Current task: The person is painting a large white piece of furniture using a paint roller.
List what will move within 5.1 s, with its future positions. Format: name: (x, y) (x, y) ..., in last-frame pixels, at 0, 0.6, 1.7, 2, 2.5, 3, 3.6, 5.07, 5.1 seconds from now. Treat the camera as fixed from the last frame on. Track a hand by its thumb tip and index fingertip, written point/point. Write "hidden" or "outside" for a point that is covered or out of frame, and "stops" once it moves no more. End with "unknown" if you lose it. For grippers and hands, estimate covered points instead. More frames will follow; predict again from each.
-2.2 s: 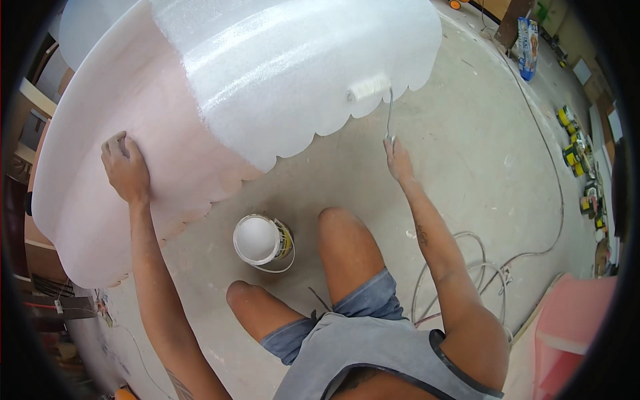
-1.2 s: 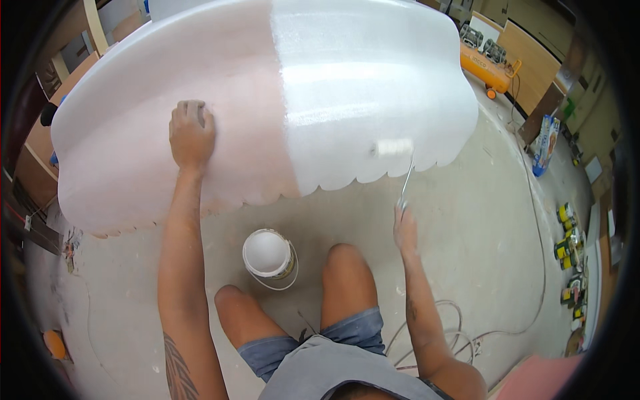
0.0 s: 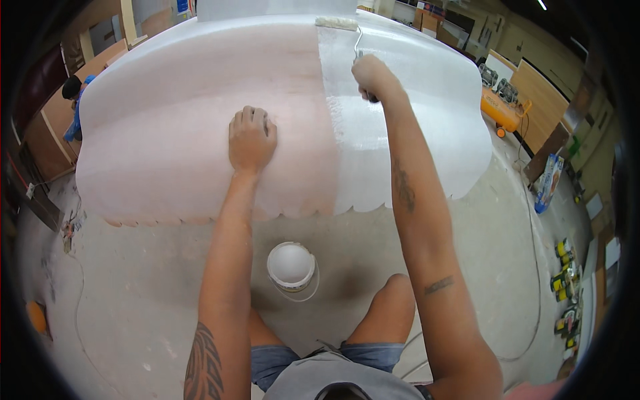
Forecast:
small paint roller with metal handle: (357, 38) (353, 44) (355, 45) (364, 152) (350, 229) (350, 213) (350, 246) (363, 124) (359, 115)
right hand: (356, 76)/(358, 87) (357, 81)/(357, 91) (352, 86)/(350, 94) (354, 210)/(361, 205) (337, 270)/(342, 269) (332, 254)/(336, 251) (335, 280)/(339, 281) (354, 176)/(359, 180) (353, 159)/(357, 167)

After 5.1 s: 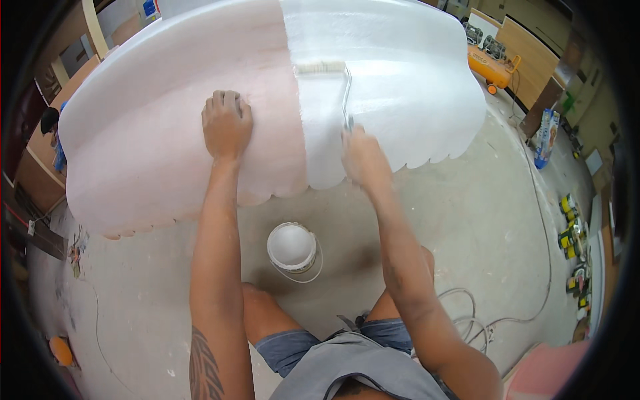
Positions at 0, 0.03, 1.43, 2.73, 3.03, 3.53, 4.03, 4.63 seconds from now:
small paint roller with metal handle: (348, 90) (343, 81) (360, 206) (299, 241) (326, 243) (371, 198) (379, 218) (349, 236)
left hand: (241, 102)/(237, 100) (241, 102)/(236, 101) (238, 104)/(233, 100) (237, 254)/(234, 257) (279, 273)/(280, 271) (277, 127)/(267, 99) (129, 152)/(125, 141) (85, 191)/(83, 187)
right hand: (346, 145)/(352, 150) (342, 128)/(348, 136) (356, 246)/(357, 243) (303, 277)/(310, 288) (318, 271)/(326, 281) (356, 223)/(359, 235) (345, 263)/(348, 274) (326, 291)/(330, 307)

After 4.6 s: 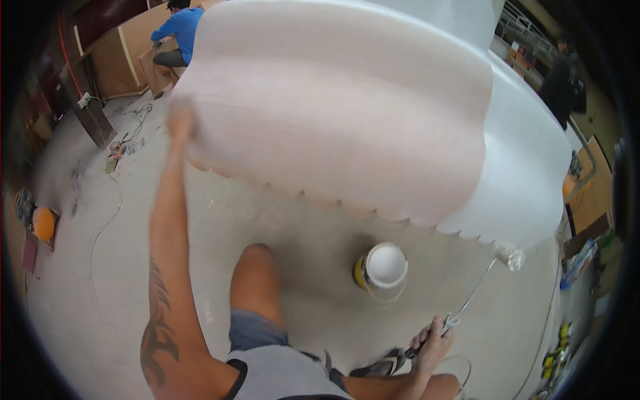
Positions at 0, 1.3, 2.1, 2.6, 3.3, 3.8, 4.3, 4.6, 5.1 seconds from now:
small paint roller with metal handle: (480, 284) (443, 250) (498, 263) (510, 271) (491, 260) (485, 255) stops
left hand: (217, 103)/(212, 97) (321, 149)/(325, 142) (377, 150)/(384, 128) (411, 160)/(419, 145) (448, 168)/(451, 158) (450, 167)/(454, 158) (451, 170)/(457, 161) (447, 173)/(455, 163) (452, 175)/(457, 165)
right hand: (442, 318)/(434, 332) (412, 298)/(413, 312) (459, 300)/(450, 314) (467, 304)/(457, 318) (451, 296)/(444, 314) (447, 293)/(441, 310) stops

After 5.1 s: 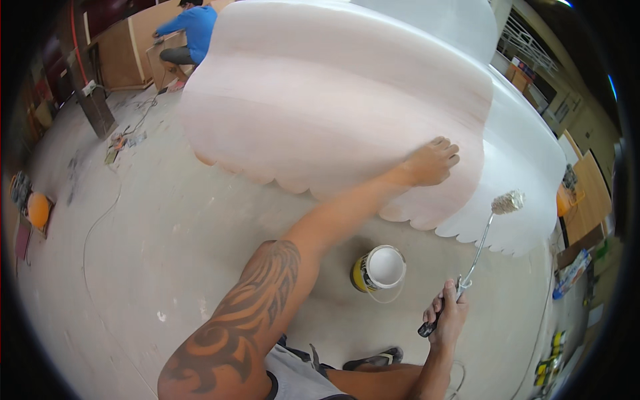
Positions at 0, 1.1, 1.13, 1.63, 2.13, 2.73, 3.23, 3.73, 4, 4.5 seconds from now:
small paint roller with metal handle: (482, 242) (472, 260) (481, 263) (454, 215) (473, 213) (474, 220) (475, 197) (471, 208) (483, 205) (478, 209)
left hand: (444, 167)/(449, 158) (177, 81)/(175, 81) (185, 92)/(181, 93) (354, 105)/(362, 88) (343, 98)/(340, 87) (246, 53)/(228, 63) (446, 129)/(456, 116) (169, 67)/(168, 57) (264, 66)/(263, 61) (296, 89)/(296, 73)
right hand: (449, 279)/(442, 294) (449, 291)/(444, 305) (451, 293)/(447, 308) (428, 258)/(426, 271) (454, 245)/(448, 259) (456, 252)/(450, 265) (442, 230)/(437, 244) (451, 237)/(443, 252) (456, 234)/(447, 248) (447, 241)/(443, 256)

